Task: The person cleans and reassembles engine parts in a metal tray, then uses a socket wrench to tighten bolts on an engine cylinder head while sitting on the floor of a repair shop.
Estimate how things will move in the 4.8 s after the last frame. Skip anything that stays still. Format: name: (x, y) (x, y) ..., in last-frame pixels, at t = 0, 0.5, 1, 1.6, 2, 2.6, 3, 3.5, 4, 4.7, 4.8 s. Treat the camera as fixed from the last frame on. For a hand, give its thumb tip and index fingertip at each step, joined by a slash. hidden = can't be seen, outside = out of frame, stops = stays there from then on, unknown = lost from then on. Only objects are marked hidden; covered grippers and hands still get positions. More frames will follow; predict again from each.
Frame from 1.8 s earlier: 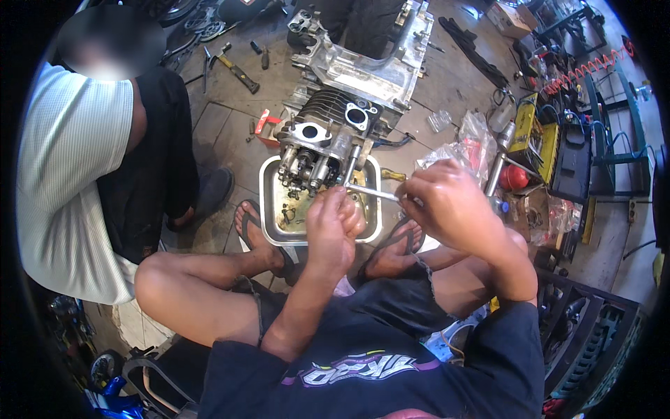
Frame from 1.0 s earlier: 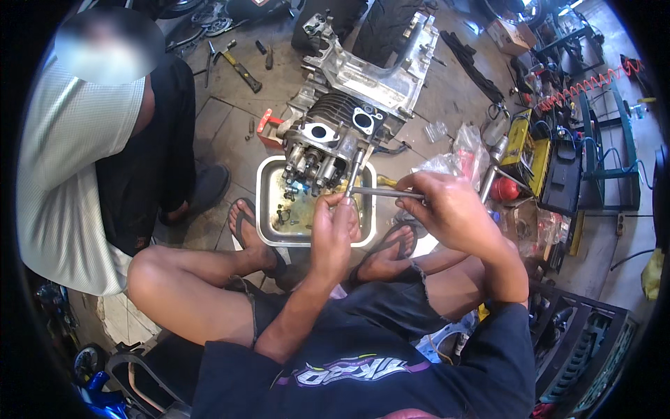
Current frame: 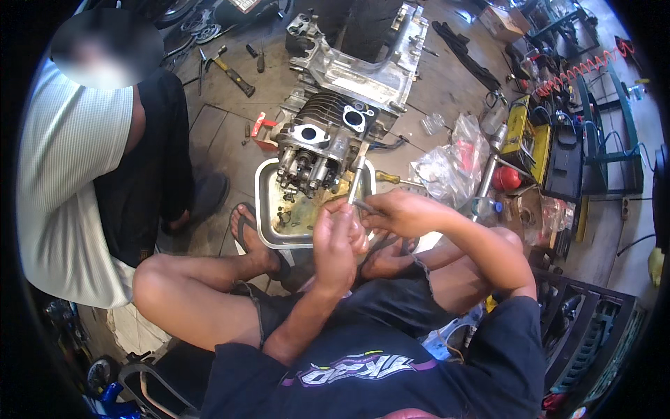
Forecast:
three-way metal socket wrench: (353, 199) (344, 187) (345, 186) (345, 191) (348, 192) (344, 185) (341, 187) (345, 186) (341, 186) (348, 189) (346, 189)
left hand: (344, 205)/(350, 203) (335, 188)/(340, 196) (336, 187)/(339, 198) (337, 189)/(346, 185) (344, 198)/(347, 191) (330, 190)/(339, 185) (342, 195)/(340, 187) (330, 187)/(345, 187) (343, 194)/(341, 186) (334, 191)/(349, 187) (335, 191)/(349, 188)
right hand: (370, 222)/(372, 211) (394, 187)/(399, 167) (396, 181)/(397, 156) (361, 212)/(355, 185) (396, 208)/(396, 196) (396, 195)/(402, 179) (351, 217)/(348, 199) (393, 198)/(394, 183) (351, 224)/(351, 205) (397, 219)/(393, 203) (399, 216)/(398, 201)

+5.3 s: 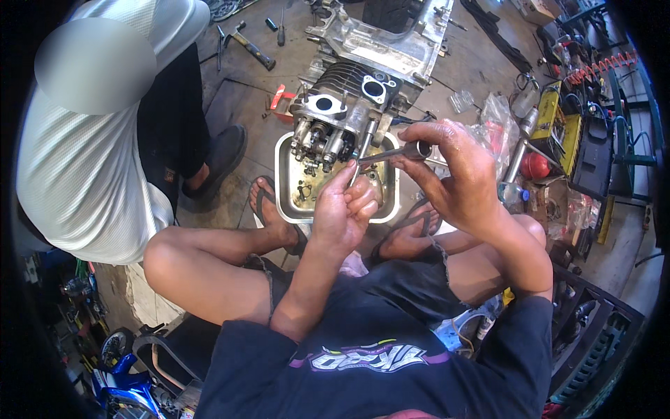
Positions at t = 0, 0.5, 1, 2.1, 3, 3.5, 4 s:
left hand: (349, 162)/(353, 176) (356, 161)/(362, 160) (353, 164)/(353, 162) (354, 168)/(362, 172) (352, 165)/(358, 172) (361, 164)/(361, 166) (358, 165)/(355, 167)
right hand: (405, 162)/(411, 139) (398, 190)/(403, 179) (359, 176)/(365, 165) (398, 176)/(406, 174) (395, 169)/(406, 161) (392, 184)/(402, 176) (371, 185)/(380, 181)

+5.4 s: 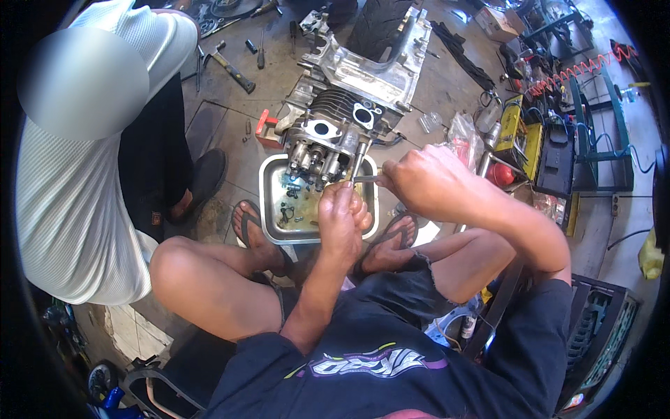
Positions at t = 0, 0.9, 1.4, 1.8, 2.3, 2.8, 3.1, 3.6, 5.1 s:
three-way metal socket wrench: (355, 179) (353, 181) (352, 184) (352, 181) (345, 183) (343, 177) (343, 198) (338, 192) (332, 200)
left hand: (347, 181)/(348, 190) (350, 183)/(351, 184) (349, 183)/(346, 185) (347, 182)/(349, 181) (345, 185)/(344, 187) (344, 182)/(343, 183) (336, 199)/(340, 203) (326, 192)/(330, 204) (338, 202)/(327, 199)
right hand: (401, 186)/(404, 182) (389, 207)/(405, 203) (367, 205)/(376, 208) (358, 196)/(366, 195) (344, 200)/(351, 192) (340, 192)/(348, 182) (357, 210)/(367, 201) (365, 203)/(367, 197) (330, 212)/(331, 207)

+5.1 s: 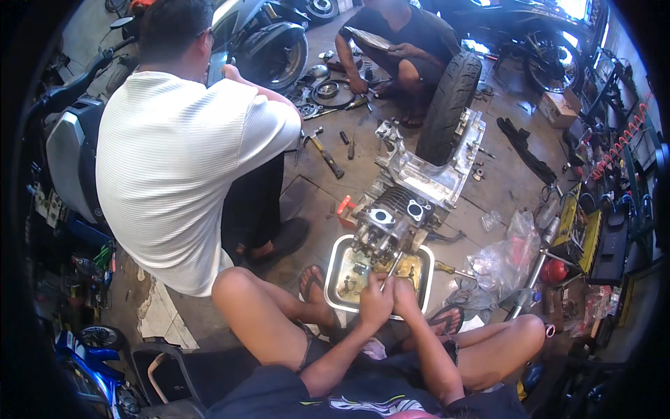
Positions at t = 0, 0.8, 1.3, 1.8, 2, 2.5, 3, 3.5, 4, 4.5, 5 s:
three-way metal socket wrench: (387, 277) (391, 273) (391, 273) (381, 297) (384, 298) (385, 300) (384, 305) (379, 307) (384, 306) (385, 300) (395, 275)
left hand: (391, 278)/(383, 275) (385, 270)/(385, 280) (389, 278)/(382, 278) (379, 303)/(372, 301) (382, 305)/(375, 304) (385, 306)/(377, 305) (386, 307)/(378, 306) (384, 309)/(377, 308) (385, 308)/(378, 308) (385, 305)/(379, 306) (387, 276)/(386, 284)
right hand: (384, 285)/(386, 282) (413, 280)/(410, 277) (395, 279)/(392, 276) (412, 249)/(416, 246) (408, 253)/(413, 248) (407, 253)/(410, 252) (406, 251)/(410, 253) (404, 252)/(408, 252) (405, 253)/(409, 252) (405, 252)/(408, 251) (416, 295)/(421, 286)

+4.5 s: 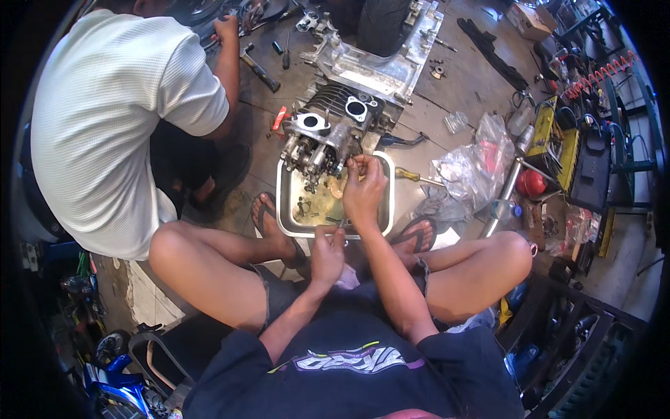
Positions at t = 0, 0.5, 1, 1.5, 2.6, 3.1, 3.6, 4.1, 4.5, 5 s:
three-way metal socket wrench: (341, 224) (344, 196) (340, 191) (343, 193) (345, 188) (334, 198) (340, 190) (344, 190) (339, 197) (342, 189)
left hand: (341, 231)/(336, 231) (335, 197)/(336, 208) (337, 192)/(343, 197) (344, 194)/(337, 190) (343, 191)/(345, 191) (334, 196)/(334, 197) (330, 188)/(334, 200) (343, 193)/(340, 192) (333, 192)/(344, 193) (336, 186)/(348, 187)
right hand: (354, 165)/(358, 164) (373, 218)/(379, 206) (363, 189)/(368, 182) (338, 207)/(338, 202) (368, 204)/(370, 197) (361, 212)/(360, 206) (366, 199)/(370, 192) (335, 206)/(336, 198) (375, 214)/(378, 204) (367, 201)/(370, 195)

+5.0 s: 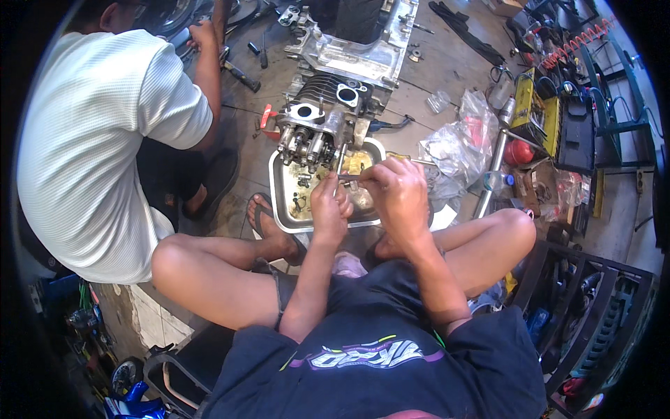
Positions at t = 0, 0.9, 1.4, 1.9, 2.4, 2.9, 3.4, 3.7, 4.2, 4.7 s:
three-way metal socket wrench: (339, 176) (340, 182) (341, 183) (340, 176) (333, 178) (338, 181) (340, 175) (357, 170) (354, 184) (342, 179)
left hand: (332, 174)/(344, 173) (332, 177)/(346, 177) (333, 177)/(347, 178) (334, 173)/(342, 175) (335, 180)/(331, 180) (335, 179)/(343, 180) (336, 173)/(347, 171) (349, 165)/(349, 164) (353, 187)/(346, 179) (341, 184)/(339, 184)
right hand: (367, 183)/(369, 177) (381, 194)/(381, 183) (381, 190)/(378, 182) (376, 182)/(374, 176) (349, 194)/(346, 188) (379, 195)/(375, 185) (369, 180)/(363, 174) (376, 185)/(380, 176) (354, 195)/(357, 191) (375, 191)/(379, 183)

